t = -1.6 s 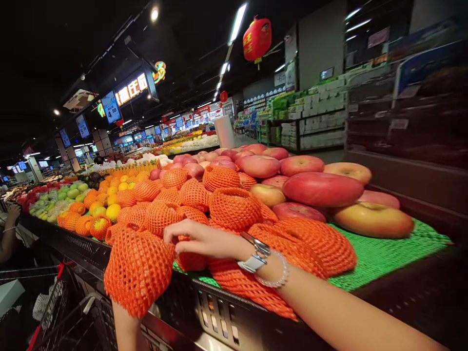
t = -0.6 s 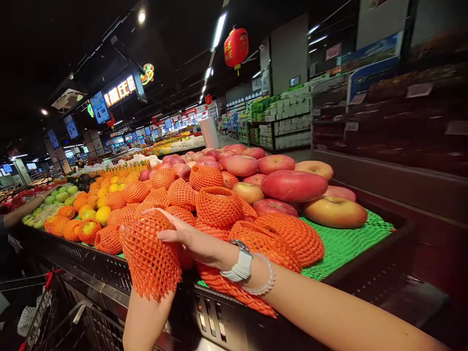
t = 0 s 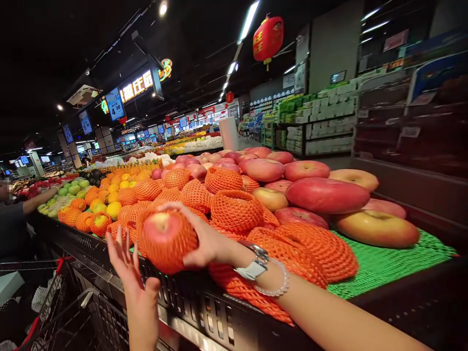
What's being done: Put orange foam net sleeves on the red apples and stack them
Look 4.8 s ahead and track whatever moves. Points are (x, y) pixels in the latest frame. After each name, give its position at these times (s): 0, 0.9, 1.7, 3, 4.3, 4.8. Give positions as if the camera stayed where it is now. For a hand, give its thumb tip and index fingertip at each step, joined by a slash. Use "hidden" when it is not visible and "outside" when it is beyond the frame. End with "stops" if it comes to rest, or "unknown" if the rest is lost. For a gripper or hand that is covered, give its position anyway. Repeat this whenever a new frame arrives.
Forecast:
orange foam net sleeve: (168, 249) (163, 257) (157, 244) (196, 202) (160, 215) (160, 215)
red apple: (165, 234) (161, 254) (155, 243) (196, 202) (160, 215) (160, 215)
left hand: (150, 273)/(105, 231) (134, 256)/(138, 233) (122, 241)/(126, 227) (194, 192)/(195, 175) unknown
right hand: (177, 263)/(156, 210) (180, 266)/(149, 218) (177, 253)/(151, 216) (198, 187)/(193, 187) (187, 200)/(178, 180) (187, 199)/(179, 180)

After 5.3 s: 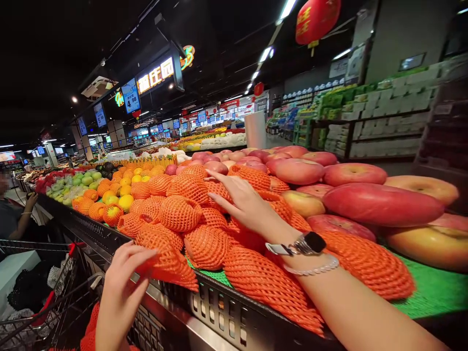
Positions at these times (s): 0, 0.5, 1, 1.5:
orange foam net sleeve: (167, 261) (184, 244) (175, 235) (184, 244)
left hand: (150, 272)/(161, 256) (165, 253)/(166, 243) (143, 244)/(154, 243) (177, 260)/(175, 239)
right hand: (211, 192)/(205, 170) (194, 268)/(164, 221) (197, 225)/(178, 215) (197, 229)/(180, 204)

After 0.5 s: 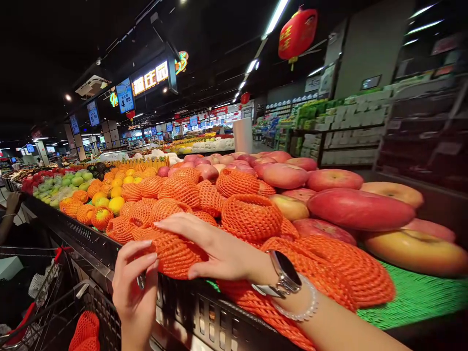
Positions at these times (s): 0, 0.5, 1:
orange foam net sleeve: (173, 252) (163, 241) (173, 251)
left hand: (152, 261)/(153, 253) (129, 251)/(141, 250) (165, 267)/(164, 244)
right hand: (182, 279)/(152, 226) (186, 230)/(167, 219) (186, 236)/(169, 208)

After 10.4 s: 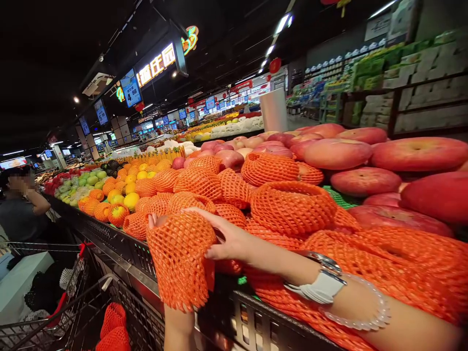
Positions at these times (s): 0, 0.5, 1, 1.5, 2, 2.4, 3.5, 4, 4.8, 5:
orange foam net sleeve: (183, 258) (184, 254) (193, 231) (196, 223) (185, 243) (120, 176) (127, 201) stops
yellowish-red apple: (181, 239) (185, 238) (192, 225) (200, 221) (185, 243) (120, 176) (127, 201) stops
orange foam net sleeve: hidden hidden hidden hidden hidden hidden hidden hidden (149, 247) (155, 232)

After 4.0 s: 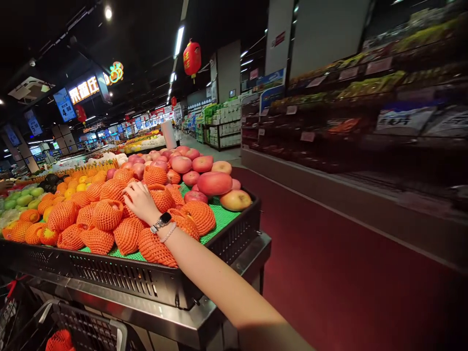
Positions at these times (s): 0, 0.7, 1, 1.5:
orange foam net sleeve: hidden (77, 248) (83, 235) (93, 237)
right hand: (125, 195)/(123, 195) (121, 197)/(118, 201) (114, 208)/(108, 211) (104, 232)/(104, 223)

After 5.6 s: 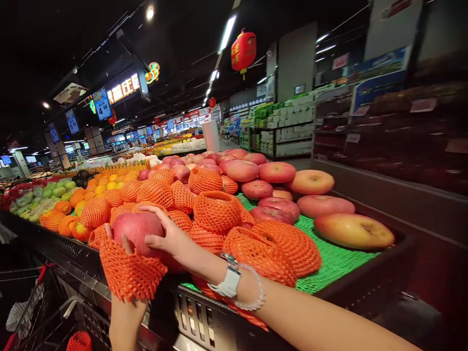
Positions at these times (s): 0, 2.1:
orange foam net sleeve: (132, 273) (109, 279)
large dark red apple: (137, 232) (109, 247)
left hand: (136, 281)/(128, 256) (126, 251)/(105, 224)
right hand: (143, 238)/(138, 210) (133, 253)/(140, 260)

